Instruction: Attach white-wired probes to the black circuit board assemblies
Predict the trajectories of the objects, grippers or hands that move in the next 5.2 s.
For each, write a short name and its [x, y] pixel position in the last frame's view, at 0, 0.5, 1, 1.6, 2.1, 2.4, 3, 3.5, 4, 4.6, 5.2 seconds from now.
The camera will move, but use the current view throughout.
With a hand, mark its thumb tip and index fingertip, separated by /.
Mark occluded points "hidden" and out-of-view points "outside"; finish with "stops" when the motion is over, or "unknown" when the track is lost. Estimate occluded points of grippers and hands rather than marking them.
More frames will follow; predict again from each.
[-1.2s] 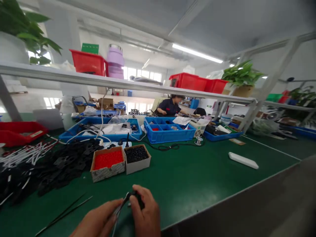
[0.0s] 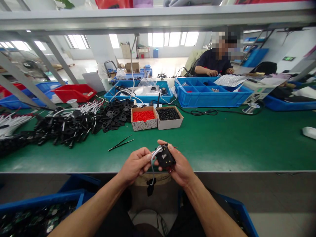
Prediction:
black circuit board assembly with white-wired probe: [165, 158] [162, 166] [166, 157] [160, 172] [162, 160] [164, 161] [165, 166] [166, 160] [164, 159] [163, 165] [167, 161]
small silver wrench: [151, 155] [151, 155] [151, 155] [145, 161] [147, 155] [150, 156] [150, 156] [150, 156] [151, 156] [150, 157] [145, 151]
left hand: [152, 154]/[149, 160] [147, 156]/[144, 157] [153, 154]/[151, 162] [142, 161]/[137, 158] [149, 154]/[146, 163] [153, 156]/[150, 165] [150, 159]/[144, 160] [149, 156]/[146, 164] [156, 156]/[152, 165] [149, 158]/[145, 160] [145, 152]/[141, 156]
right hand: [168, 145]/[158, 142] [158, 156]/[154, 156] [168, 145]/[159, 142] [155, 159]/[150, 159] [164, 148]/[156, 146] [167, 146]/[157, 146] [160, 154]/[152, 154] [168, 146]/[158, 145] [167, 147]/[157, 144] [162, 152]/[153, 151] [167, 148]/[157, 147]

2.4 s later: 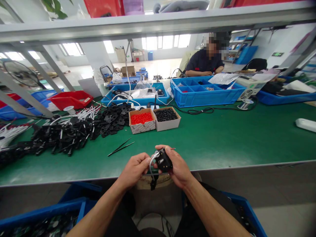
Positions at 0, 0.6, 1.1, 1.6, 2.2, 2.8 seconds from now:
small silver wrench: [150, 158] [150, 158] [149, 158] [151, 158] [150, 159] [144, 153]
left hand: [152, 157]/[150, 167] [150, 161]/[144, 162] [149, 158]/[146, 166] [155, 158]/[152, 167] [149, 160]/[145, 163] [145, 154]/[141, 159]
right hand: [166, 147]/[156, 148] [159, 155]/[151, 155] [167, 146]/[156, 146] [165, 148]/[155, 146] [161, 153]/[152, 152] [166, 148]/[156, 149]

